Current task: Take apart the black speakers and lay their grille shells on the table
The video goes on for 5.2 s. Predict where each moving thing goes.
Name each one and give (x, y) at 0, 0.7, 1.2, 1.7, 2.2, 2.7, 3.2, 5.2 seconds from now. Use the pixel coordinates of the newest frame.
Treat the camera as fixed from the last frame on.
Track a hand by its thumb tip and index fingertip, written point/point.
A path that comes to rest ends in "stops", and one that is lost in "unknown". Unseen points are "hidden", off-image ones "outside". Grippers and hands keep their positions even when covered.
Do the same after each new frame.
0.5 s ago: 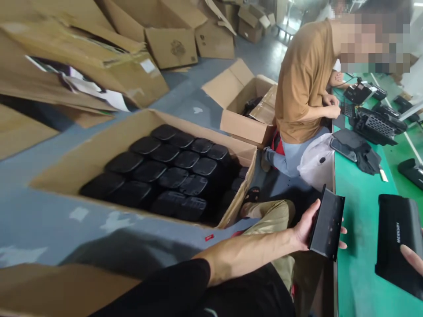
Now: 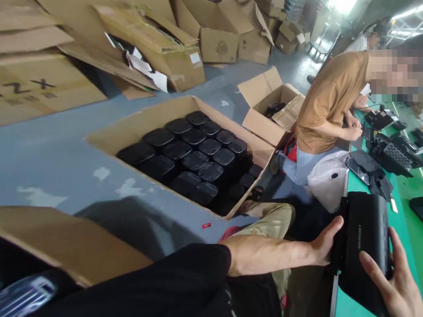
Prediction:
black speaker body: (365, 251) (353, 216) (360, 233) (380, 231) (343, 227) (346, 231) (333, 237) hidden
black perforated grille shell: (340, 242) (337, 225) (343, 244) (367, 244) (355, 242) (346, 239) (339, 238) hidden
left hand: (339, 217)/(362, 239) (345, 202)/(341, 193) (345, 211)/(363, 182) (336, 204)/(346, 209) (342, 228)/(351, 192) (340, 216)/(344, 188) unknown
right hand: (364, 249)/(389, 232) (349, 249)/(390, 235) (367, 272)/(389, 258) (361, 257)/(387, 236) (358, 257)/(377, 228) (370, 270)/(388, 249) (375, 251)/(367, 241) unknown

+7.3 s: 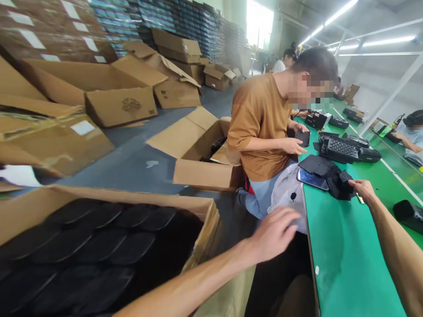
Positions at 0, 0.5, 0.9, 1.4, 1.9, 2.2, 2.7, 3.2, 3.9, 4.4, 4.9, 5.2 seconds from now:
black fabric liner: (344, 181) (373, 214) outside outside outside outside outside outside outside outside outside outside
left hand: (296, 227)/(302, 221) (344, 205)/(343, 193) (348, 198)/(342, 192) (382, 219)/(374, 209) unknown

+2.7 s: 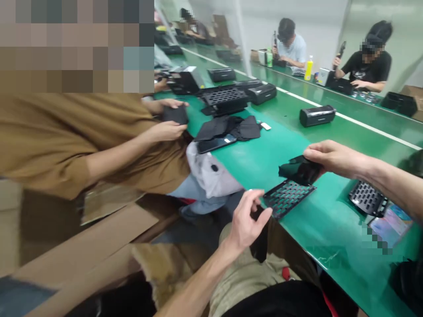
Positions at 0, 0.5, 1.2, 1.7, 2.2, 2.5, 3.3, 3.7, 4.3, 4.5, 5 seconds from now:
black fabric liner: (299, 170) (299, 194) (298, 194) (292, 196) (285, 199) (283, 200) (283, 203) (283, 203) (283, 204) stops
black perforated grille shell: (288, 197) (293, 191) (293, 193) (286, 193) (278, 201) (275, 203) (275, 206) (275, 206) (274, 207) stops
left hand: (271, 206)/(266, 192) (281, 198)/(280, 194) (278, 195)/(274, 193) (270, 192)/(271, 191) (260, 197)/(263, 195) (259, 198)/(263, 196) (257, 212)/(261, 202) (257, 211)/(261, 203) (259, 207)/(261, 202) (260, 203)/(260, 203) (257, 203)/(260, 203)
right hand: (300, 156)/(309, 166) (307, 178)/(317, 187) (313, 179)/(317, 178) (302, 181)/(313, 183) (295, 182)/(313, 190) (295, 184)/(312, 191) (299, 187)/(312, 191) (299, 187)/(313, 192) (298, 189)/(312, 194) (297, 190)/(311, 194) (294, 189)/(305, 189)

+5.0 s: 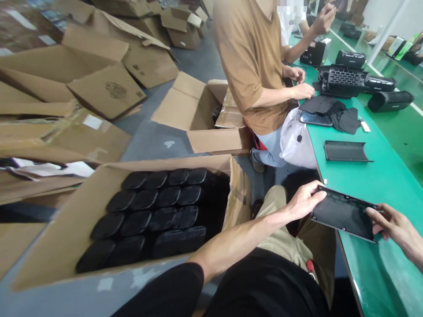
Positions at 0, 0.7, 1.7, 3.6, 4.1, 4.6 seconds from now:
black fabric liner: (344, 215) (344, 220) (340, 206) hidden (307, 198) (298, 195)
black perforated grille shell: (344, 214) (344, 219) (340, 205) hidden (307, 198) (298, 195)
left hand: (329, 194)/(327, 195) (331, 197)/(330, 198) (321, 190)/(321, 189) unknown
right hand: (365, 208)/(370, 214) (354, 207)/(357, 211) (366, 212)/(365, 216) unknown

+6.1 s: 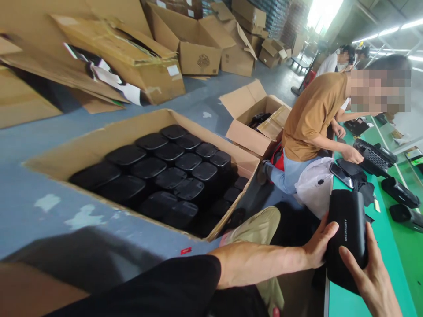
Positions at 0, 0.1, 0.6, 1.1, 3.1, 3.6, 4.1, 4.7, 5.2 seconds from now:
black perforated grille shell: (328, 238) (330, 238) (335, 224) (356, 250) (372, 269) (367, 261) hidden hidden hidden
black speaker body: (347, 240) (349, 236) (355, 218) (371, 241) (387, 258) (378, 251) (371, 246) (367, 256) (349, 239)
right hand: (341, 244)/(365, 224) (345, 245)/(368, 224) (344, 242)/(381, 241) (374, 277)/(399, 257) unknown

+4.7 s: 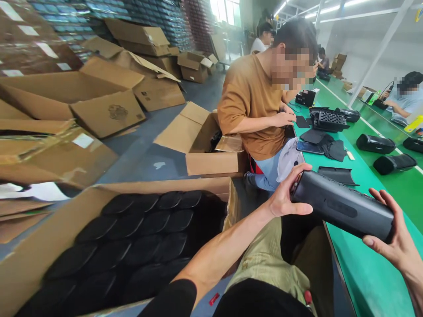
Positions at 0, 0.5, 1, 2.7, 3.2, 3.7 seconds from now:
black speaker body: (342, 206) (329, 200) (331, 213) hidden hidden hidden
black lined grille shell: (338, 175) (338, 175) (338, 175) (338, 175) (338, 175) (334, 185)
left hand: (310, 214)/(310, 167) (304, 186)/(305, 167) unknown
right hand: (361, 233)/(379, 193) (357, 212)/(362, 188) (358, 203)/(350, 202) (415, 163)/(414, 164) (355, 183)/(360, 188) (350, 182)/(354, 186)

